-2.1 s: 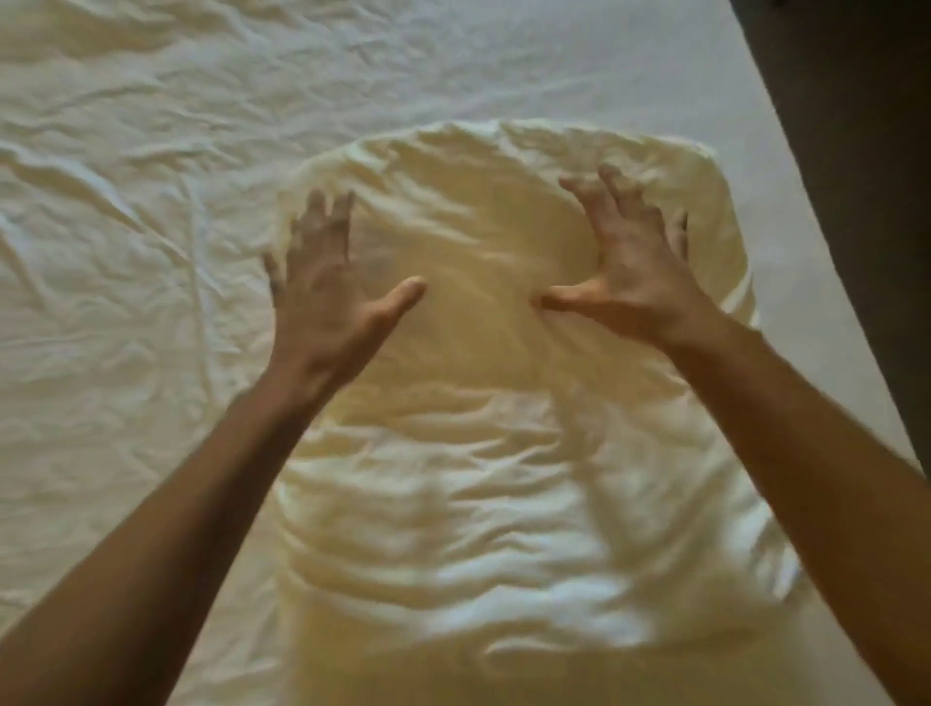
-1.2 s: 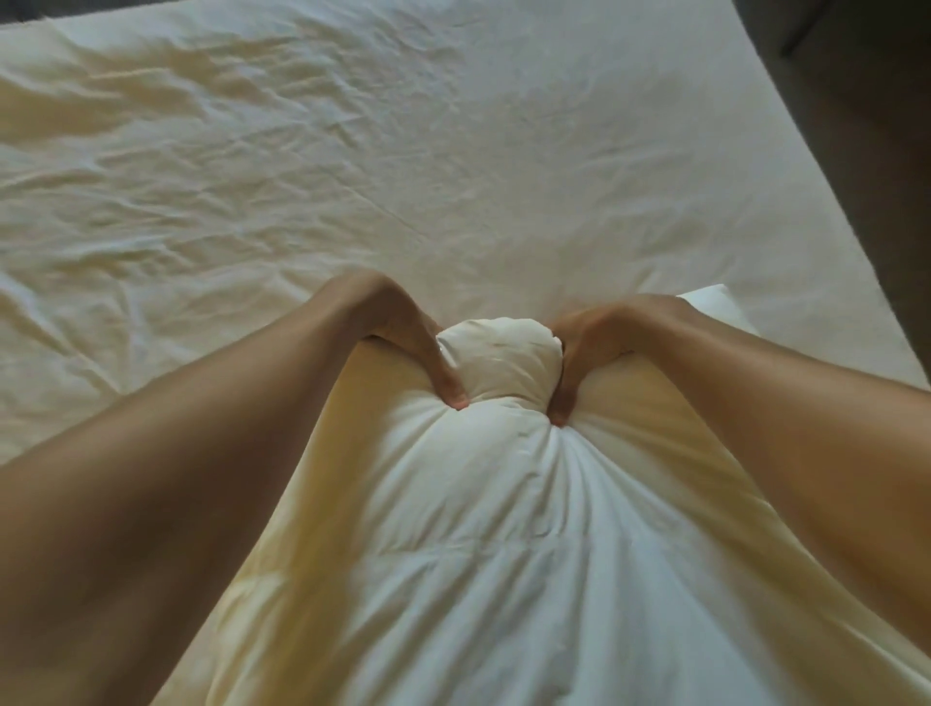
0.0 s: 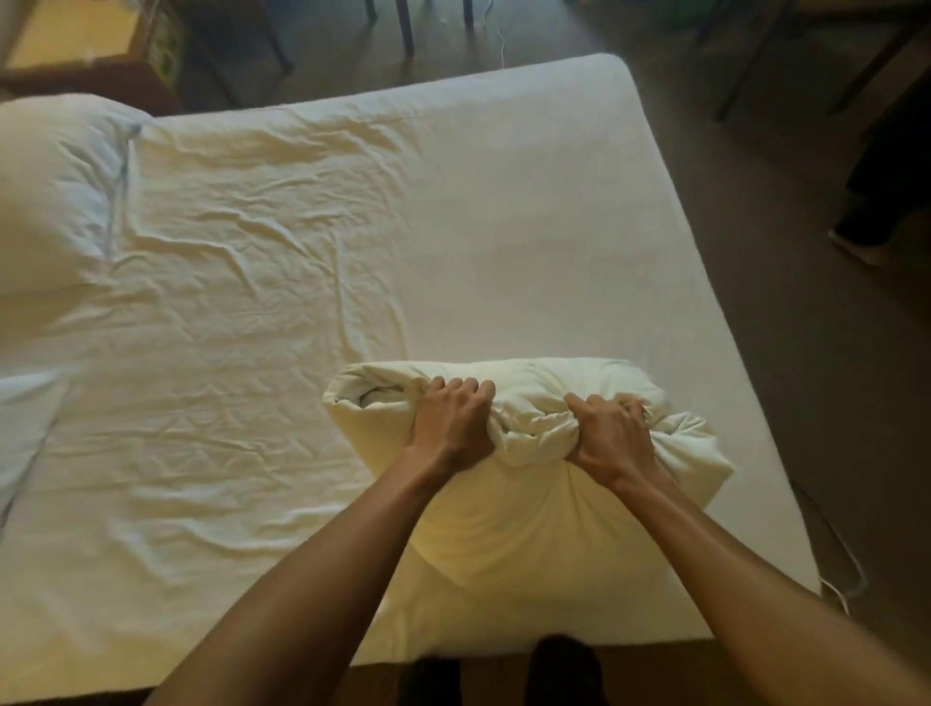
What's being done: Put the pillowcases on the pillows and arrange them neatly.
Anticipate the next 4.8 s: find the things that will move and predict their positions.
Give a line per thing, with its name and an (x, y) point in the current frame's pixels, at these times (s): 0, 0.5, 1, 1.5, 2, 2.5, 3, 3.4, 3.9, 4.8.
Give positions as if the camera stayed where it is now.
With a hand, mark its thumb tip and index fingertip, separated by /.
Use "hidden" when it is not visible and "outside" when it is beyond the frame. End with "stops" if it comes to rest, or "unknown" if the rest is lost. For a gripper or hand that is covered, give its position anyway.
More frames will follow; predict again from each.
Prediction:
folded cream blanket: (531, 488) (467, 560) outside outside (13, 640) (9, 639) (95, 528) (153, 458) (159, 469) (160, 463)
left hand: (484, 422)/(481, 409) (373, 558)/(349, 547) outside outside outside outside outside (11, 498)/(12, 459) outside outside
right hand: (556, 440)/(570, 417) (464, 506)/(464, 474) outside/(38, 685) outside outside outside (32, 453)/(44, 390) (48, 489)/(95, 446) (85, 522)/(132, 522) (14, 556)/(23, 607)

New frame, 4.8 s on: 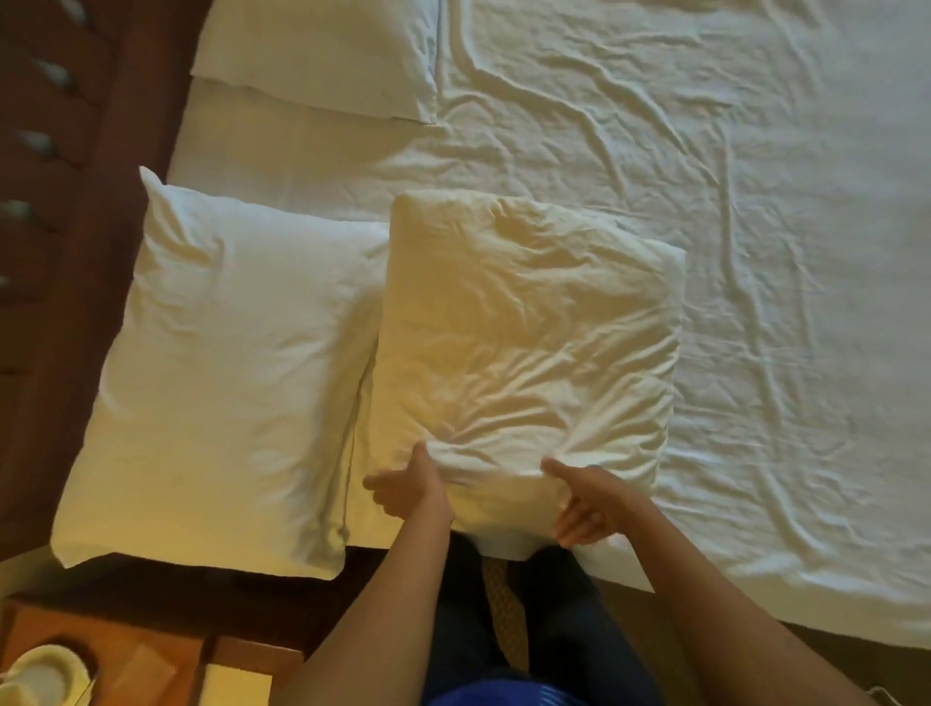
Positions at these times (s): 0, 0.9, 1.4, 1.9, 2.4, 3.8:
folded cream blanket: (524, 364) (528, 397) stops
white pillow: (225, 386) (225, 386) (227, 383) (111, 383) (201, 297) outside
left hand: (424, 442)/(388, 473) (261, 453)/(152, 434) (243, 441)/(206, 423) (94, 460)/(82, 436) (58, 375)/(43, 316) outside
right hand: (541, 463)/(561, 519) (276, 377)/(177, 340) (263, 358)/(237, 352) (153, 335)/(126, 330) (263, 275)/(233, 228) outside

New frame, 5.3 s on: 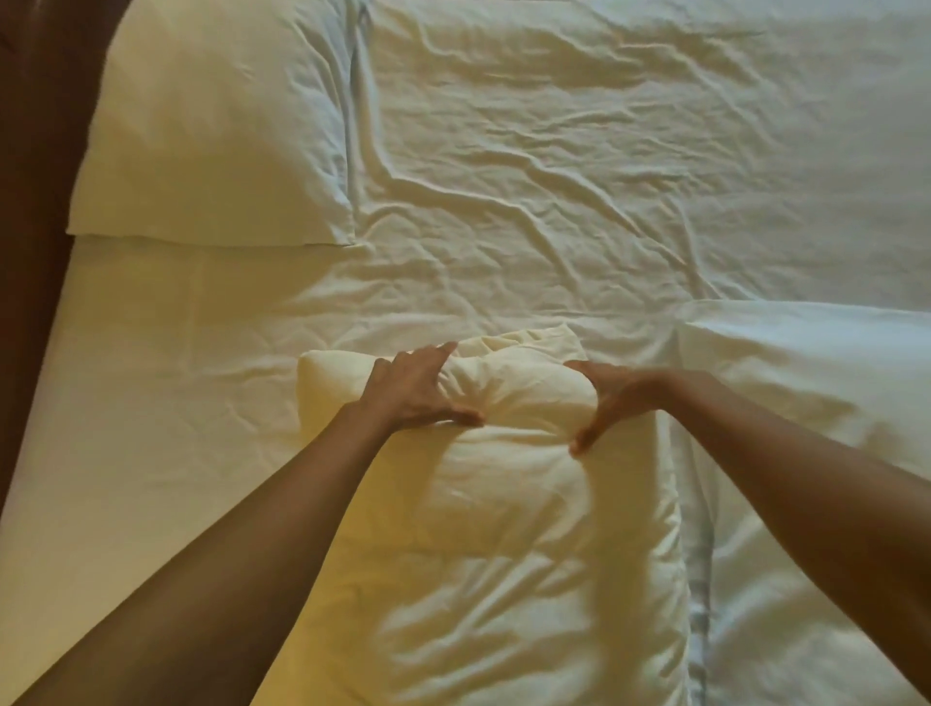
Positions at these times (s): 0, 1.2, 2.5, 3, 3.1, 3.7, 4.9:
folded cream blanket: (487, 539) (474, 521) (462, 661) (307, 636) (292, 632) (238, 579) (237, 546)
left hand: (482, 417)/(453, 338) (422, 387)/(422, 379) outside outside outside outside outside
right hand: (569, 453)/(562, 365) (501, 398)/(480, 362) (374, 705)/(363, 680) outside outside outside outside

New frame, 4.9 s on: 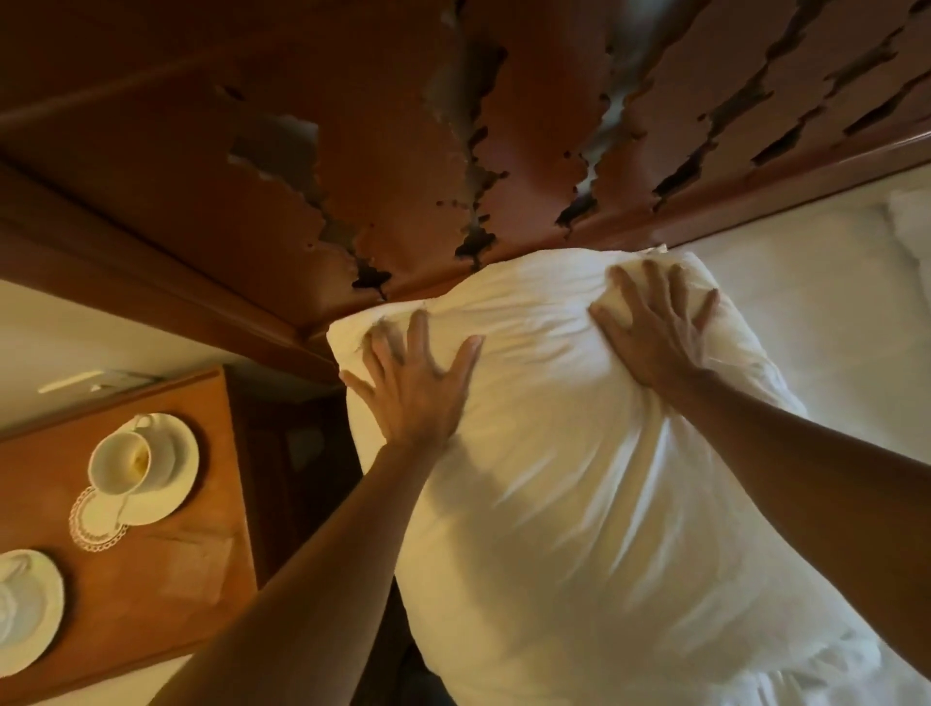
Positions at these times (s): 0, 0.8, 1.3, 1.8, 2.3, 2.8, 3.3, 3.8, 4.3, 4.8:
folded cream blanket: (582, 480) (586, 500) (611, 562) (602, 541) (593, 496) (595, 500) (600, 491) (593, 491) outside outside
left hand: (473, 340)/(423, 317) (603, 539)/(550, 457) (505, 680)/(446, 698) (493, 630)/(514, 609) (465, 616)/(469, 609) (458, 602)/(492, 620) (482, 614)/(497, 604) (464, 612)/(397, 641) outside outside
right hand: (596, 312)/(615, 271) (660, 491)/(705, 438) (775, 699)/outside (720, 600)/(683, 562) (687, 581)/(678, 564) (722, 575)/(673, 559) (786, 578)/(748, 587) (785, 543)/(790, 578) outside unknown

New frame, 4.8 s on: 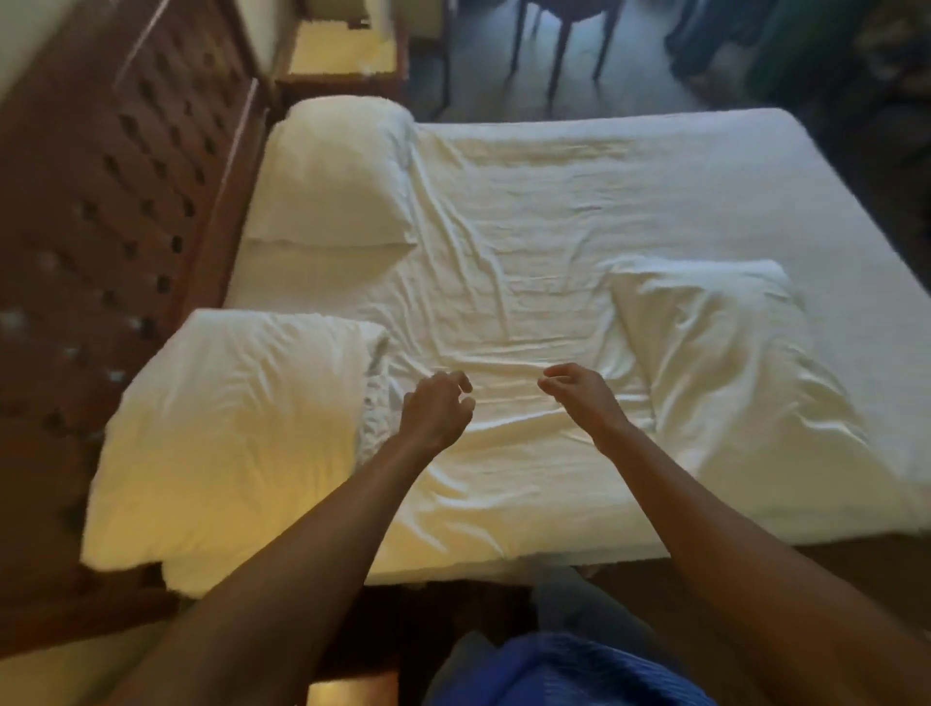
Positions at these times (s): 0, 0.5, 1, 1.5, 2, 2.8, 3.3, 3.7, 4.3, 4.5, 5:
white pillow: (742, 393) (742, 393) (742, 393) (742, 393) (736, 368) (713, 318) (509, 269) (273, 336) (225, 397) (220, 403) (224, 427)
left hand: (470, 397)/(468, 390) (697, 359)/(703, 343) (791, 339)/(800, 329) (734, 339)/(801, 319) (730, 345)/(755, 342) (692, 303)/(701, 300) (494, 269)/(477, 261) (263, 340)/(237, 340) (199, 397)/(135, 420) (173, 437)/(128, 454) (53, 533)/(22, 567)
right hand: (540, 385)/(543, 377) (763, 395)/(767, 391) (831, 381)/(862, 385) (734, 381)/(793, 375) (729, 397)/(756, 391) (743, 340)/(727, 335) (543, 242)/(526, 238) (287, 265)/(274, 270) (245, 344)/(221, 319) (292, 391)/(294, 363) (266, 461)/(326, 425)

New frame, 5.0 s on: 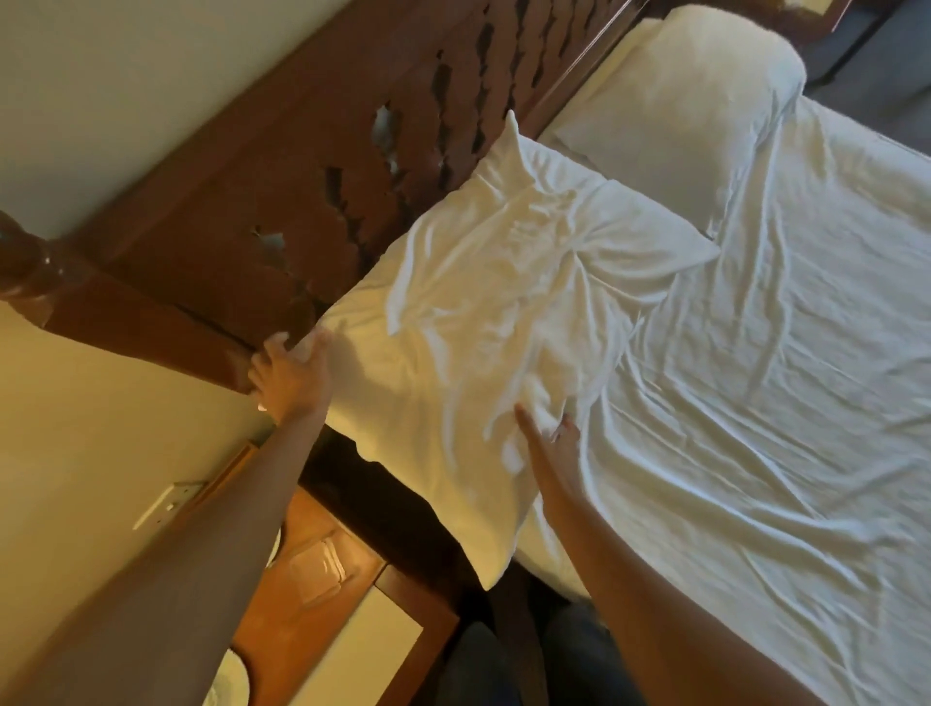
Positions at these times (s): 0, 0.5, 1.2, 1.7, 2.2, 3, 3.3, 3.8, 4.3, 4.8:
white pillow: (487, 335) (473, 325) (472, 328) (467, 325) (476, 320) (471, 323) (478, 336) stops
left hand: (325, 334)/(288, 340) (351, 263)/(354, 282) (320, 345)/(284, 356) (289, 374)/(287, 402) (256, 392)/(268, 399) (316, 359)/(308, 353) (436, 302)/(435, 276) (485, 219)/(487, 204) (475, 185)/(456, 176) (506, 154)/(498, 152)
right hand: (516, 404)/(569, 396) (515, 389)/(555, 380) (458, 478)/(480, 504) (444, 520)/(449, 553) (425, 509)/(422, 520) (499, 446)/(496, 460) (466, 361)/(486, 332) (522, 239)/(539, 217) (581, 230)/(600, 218) (628, 236)/(644, 238)

